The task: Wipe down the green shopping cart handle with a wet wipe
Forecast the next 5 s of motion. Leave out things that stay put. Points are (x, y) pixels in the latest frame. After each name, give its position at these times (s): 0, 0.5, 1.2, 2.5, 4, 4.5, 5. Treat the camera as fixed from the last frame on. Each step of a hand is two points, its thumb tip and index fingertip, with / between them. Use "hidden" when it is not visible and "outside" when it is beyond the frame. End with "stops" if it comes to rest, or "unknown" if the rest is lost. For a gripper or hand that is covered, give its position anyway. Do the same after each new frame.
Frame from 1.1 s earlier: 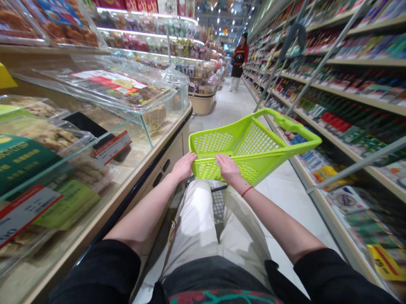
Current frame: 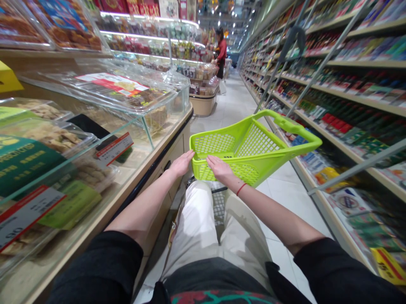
white wet wipe: (208, 160) hidden hidden (217, 160) (227, 155) (200, 158) (229, 157)
right hand: (213, 167)/(206, 160) (194, 164)/(190, 156) (194, 163)/(190, 158) (220, 161)/(218, 162) (228, 163)/(223, 156) (203, 163)/(199, 158) (231, 162)/(227, 155)

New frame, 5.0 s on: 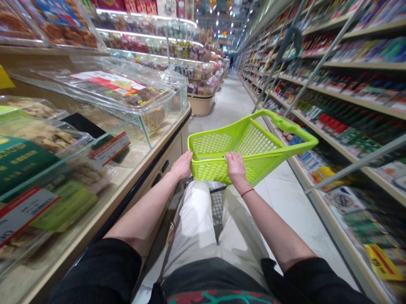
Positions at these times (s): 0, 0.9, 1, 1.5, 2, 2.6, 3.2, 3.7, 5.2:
white wet wipe: (227, 156) (233, 156) (227, 156) (226, 156) (224, 156) (250, 155) (232, 156) (240, 155) (257, 152)
left hand: (189, 167)/(192, 153) (193, 171)/(197, 156) (194, 172)/(200, 156) (199, 173)/(205, 158) (201, 174)/(204, 158) (204, 173)/(205, 158) (220, 175)/(224, 158) (220, 175)/(224, 158) (230, 172)/(234, 157)
right hand: (229, 161)/(225, 154) (234, 161)/(231, 155) (229, 162)/(227, 155) (230, 163)/(225, 156) (226, 164)/(222, 155) (254, 160)/(248, 152) (235, 163)/(230, 156) (242, 161)/(238, 154) (261, 160)/(253, 152)

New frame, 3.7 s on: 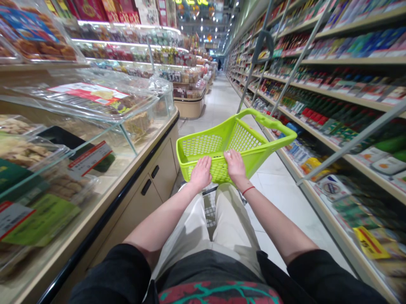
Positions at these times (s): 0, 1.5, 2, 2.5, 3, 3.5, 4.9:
white wet wipe: (226, 154) (242, 150) (232, 152) (263, 143) (256, 146) (251, 149) (284, 135)
left hand: (209, 175)/(211, 158) (217, 171)/(221, 156) (219, 170)/(221, 156) (219, 170)/(221, 156) (218, 171)/(221, 156) (218, 171)/(221, 156) (242, 167)/(246, 153)
right hand: (229, 160)/(225, 154) (246, 157)/(239, 150) (236, 162)/(229, 153) (265, 152)/(259, 143) (261, 156)/(252, 147) (254, 158)/(247, 149) (287, 143)/(279, 135)

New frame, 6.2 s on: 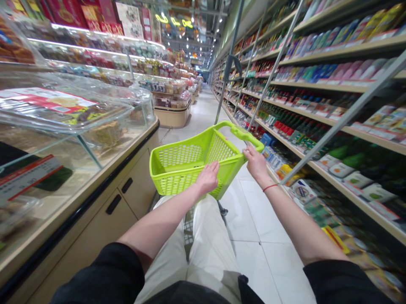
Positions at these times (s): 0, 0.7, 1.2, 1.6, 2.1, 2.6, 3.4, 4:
white wet wipe: (246, 151) (244, 151) (232, 156) (255, 146) (228, 157) (252, 148) (245, 150) (223, 159)
left hand: (215, 178)/(219, 164) (215, 179)/(219, 164) (214, 178)/(218, 164) (214, 179)/(219, 164) (213, 179)/(217, 164) (213, 179)/(218, 164) (209, 180)/(212, 163) (206, 181)/(209, 164)
right hand: (251, 157)/(243, 151) (247, 158)/(241, 152) (233, 165)/(228, 156) (257, 152)/(251, 146) (231, 165)/(224, 158) (254, 152)/(249, 147) (247, 157)/(242, 150) (227, 161)/(222, 157)

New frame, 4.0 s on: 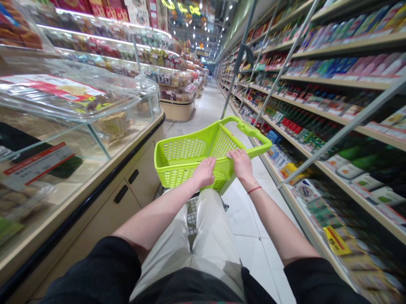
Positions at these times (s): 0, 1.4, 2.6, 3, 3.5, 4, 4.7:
white wet wipe: (230, 155) (214, 159) (231, 155) (204, 161) (216, 158) (203, 162) (196, 162)
left hand: (211, 176)/(215, 159) (207, 175)/(211, 160) (202, 177)/(204, 160) (197, 177)/(200, 160) (193, 177)/(193, 160) stops
right hand: (234, 157)/(229, 152) (213, 164)/(210, 158) (232, 159)/(228, 155) (203, 166)/(200, 161) (217, 163)/(214, 157) (206, 167)/(201, 162) (197, 168)/(193, 162)

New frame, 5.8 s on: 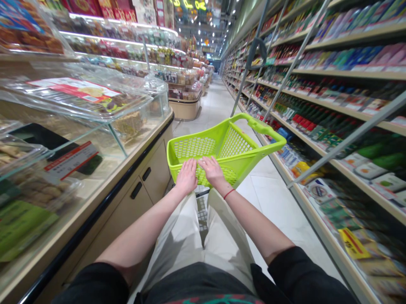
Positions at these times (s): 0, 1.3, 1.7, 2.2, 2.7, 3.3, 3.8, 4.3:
white wet wipe: (200, 162) (223, 160) (201, 162) (216, 162) (196, 162) (215, 160) (184, 165) (215, 161)
left hand: (194, 178)/(197, 160) (190, 178)/(195, 162) (190, 179)/(190, 162) (187, 178)/(190, 162) (185, 179)/(185, 163) (183, 178)/(183, 163) stops
right hand: (204, 167)/(198, 162) (228, 165)/(219, 157) (204, 169)/(198, 160) (221, 167)/(213, 160) (198, 169)/(193, 160) (218, 167)/(213, 160) (188, 172)/(181, 164) (219, 166)/(213, 159)

